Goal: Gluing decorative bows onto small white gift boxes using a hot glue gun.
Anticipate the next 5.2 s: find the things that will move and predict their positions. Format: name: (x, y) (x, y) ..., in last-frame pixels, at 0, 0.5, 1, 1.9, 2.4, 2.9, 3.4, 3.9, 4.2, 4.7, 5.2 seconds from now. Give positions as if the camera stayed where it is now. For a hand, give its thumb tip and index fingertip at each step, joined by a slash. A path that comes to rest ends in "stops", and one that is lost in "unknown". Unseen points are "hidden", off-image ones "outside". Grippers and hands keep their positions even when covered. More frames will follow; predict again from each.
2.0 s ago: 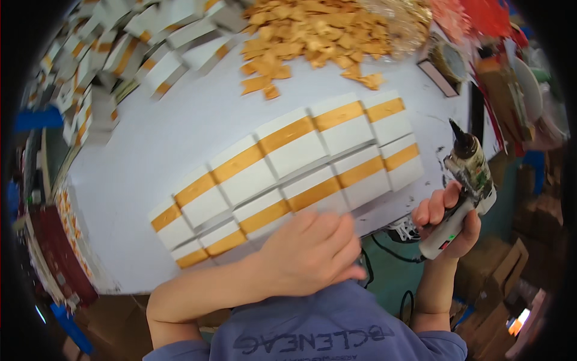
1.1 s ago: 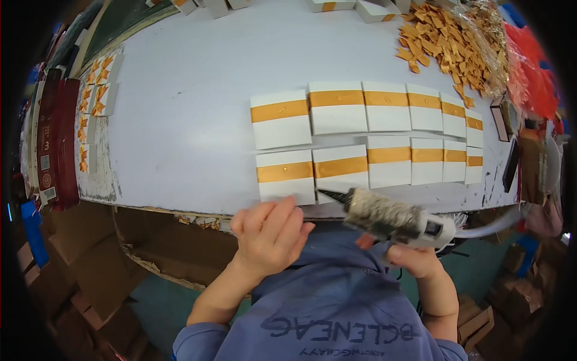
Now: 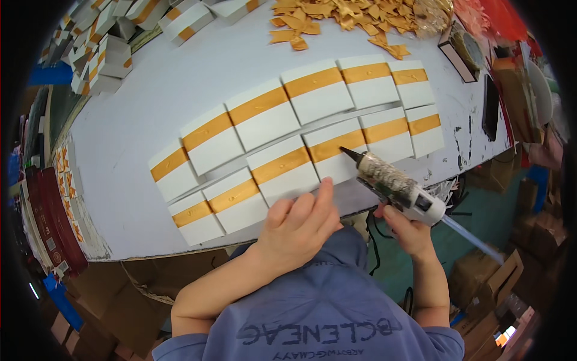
white hot glue gun: (397, 185) (417, 181) (447, 176) (483, 54) (484, 61) stops
gold ribbon bow: (290, 37) (290, 37) (290, 37) (290, 37) (244, 45) (157, 114) (166, 166) (175, 163) (180, 163) (160, 167) (160, 167)
gold ribbon bow: hidden hidden hidden hidden hidden hidden hidden hidden (291, 8) (199, 52) (205, 132)
left hand: (330, 223)/(323, 211) (366, 211)/(366, 195) (393, 198)/(403, 176) (284, 213)/(278, 193) (218, 96)/(211, 79) (164, 109)/(140, 101) (166, 177)/(163, 166) (173, 181)/(169, 162) (170, 187)/(181, 162) (194, 64)/(176, 58) (193, 147)/(195, 126)
right hand: (381, 216)/(382, 201) (408, 200)/(408, 192) (441, 191)/(441, 180) (458, 57)/(468, 50) (271, 52)/(280, 53) (169, 98)/(177, 100) (179, 153)/(188, 149) (189, 147)/(195, 138) (305, 12)/(316, 5) (227, 54)/(232, 42) (217, 117)/(228, 119)

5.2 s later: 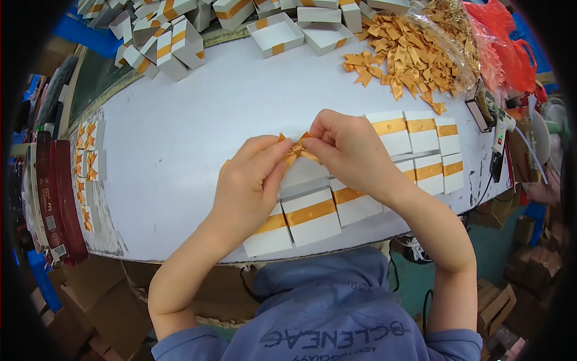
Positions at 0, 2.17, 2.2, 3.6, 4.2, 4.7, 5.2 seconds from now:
gold ribbon bow: (297, 149) hidden hidden (283, 150) stops
gold ribbon bow: hidden (358, 63) (358, 63) (418, 170) (431, 172) (410, 126) (390, 126)
left hand: (279, 160)/(288, 141) (324, 158)/(340, 134) (323, 160)/(341, 136) (405, 166)/(393, 137) (413, 168)/(398, 144) (393, 129)/(404, 117) (374, 142)/(377, 127)
right hand: (308, 138)/(316, 142) (357, 121)/(367, 120) (359, 110)/(368, 109) (419, 184)/(404, 149) (436, 178)/(425, 158) (410, 116)/(410, 117) (391, 123)/(400, 127)

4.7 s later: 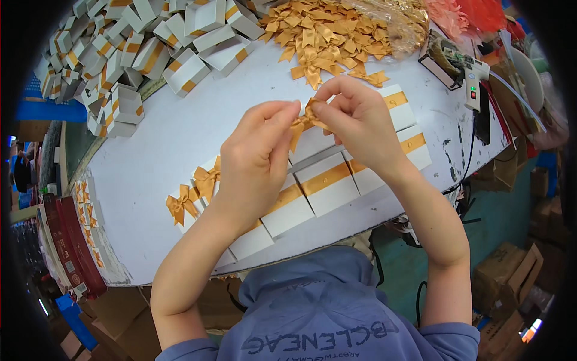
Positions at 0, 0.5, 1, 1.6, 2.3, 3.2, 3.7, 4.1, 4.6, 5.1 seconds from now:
gold ribbon bow: hidden (312, 69) (314, 64) (333, 79) (346, 108) (350, 111) stops
gold ribbon bow: hidden hidden hidden hidden (316, 77) (330, 69) (388, 101) (387, 102) (402, 104) (393, 104)
gold ribbon bow: (371, 77) (371, 77) (371, 77) (371, 77) (371, 77) (371, 77) (371, 77) (371, 77) (359, 73) (240, 114)
left hand: (291, 130)/(298, 112) (293, 145)/(294, 128) (287, 152)/(304, 127) (320, 87)/(310, 83) (329, 128)/(339, 108) (320, 69)/(300, 75) (378, 112)/(386, 94) (376, 125)/(383, 102) (372, 124)/(386, 105) (234, 131)/(216, 133)
right hand: (317, 106)/(320, 105) (310, 117)/(324, 118) (326, 63)/(333, 59) (334, 81)/(334, 82) (355, 102)/(363, 102) (345, 80)/(349, 73) (393, 96)/(397, 101) (394, 102)/(397, 103) (368, 80)/(369, 73) (265, 144)/(262, 122)

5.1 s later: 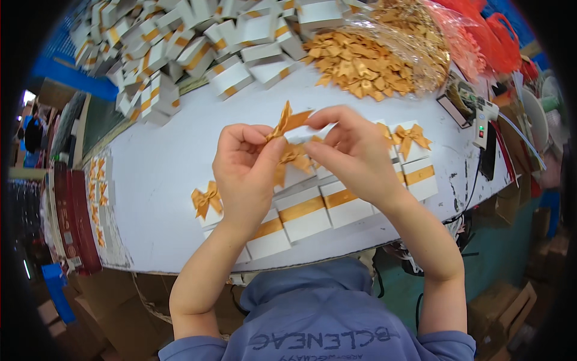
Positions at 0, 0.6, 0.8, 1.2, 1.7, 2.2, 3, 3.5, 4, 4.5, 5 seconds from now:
gold ribbon bow: (287, 124) (239, 230) (231, 244) (232, 264) (226, 238) (232, 237) (206, 245) stops
gold ribbon bow: hidden hidden hidden hidden hidden hidden (303, 93) (268, 181) (254, 227) (258, 231) (262, 229)
left hand: (277, 138)/(261, 136) (232, 231)/(211, 220) (223, 246)/(206, 237) (228, 265)/(225, 257) (222, 245)/(220, 232) (220, 255)/(227, 234) (214, 240)/(206, 214) (255, 176)/(254, 166) (253, 230)/(235, 225) (253, 241)/(253, 227) (256, 244)/(256, 225)
right hand: (303, 153)/(302, 134) (249, 225)/(253, 220) (244, 239)/(250, 235) (242, 254)/(250, 252) (238, 234)/(245, 234) (248, 210)/(256, 208) (308, 92)/(311, 89) (279, 169)/(283, 171) (273, 217)/(274, 221) (276, 227)/(286, 229) (279, 221)/(288, 219)

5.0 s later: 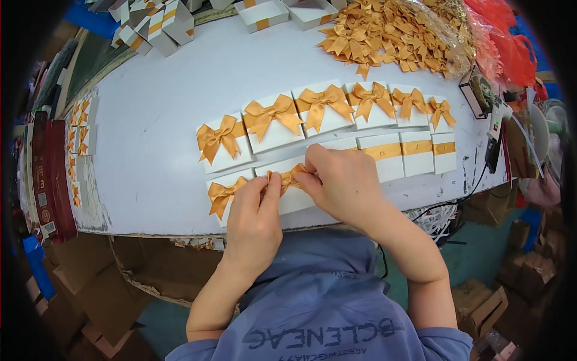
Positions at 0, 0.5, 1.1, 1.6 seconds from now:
left hand: (272, 199)/(277, 175) (276, 199)/(279, 172) (270, 199)/(279, 173) (278, 186)/(291, 155)
right hand: (304, 174)/(317, 171) (307, 175)/(312, 170) (308, 166)/(318, 161) (354, 43)/(356, 36)

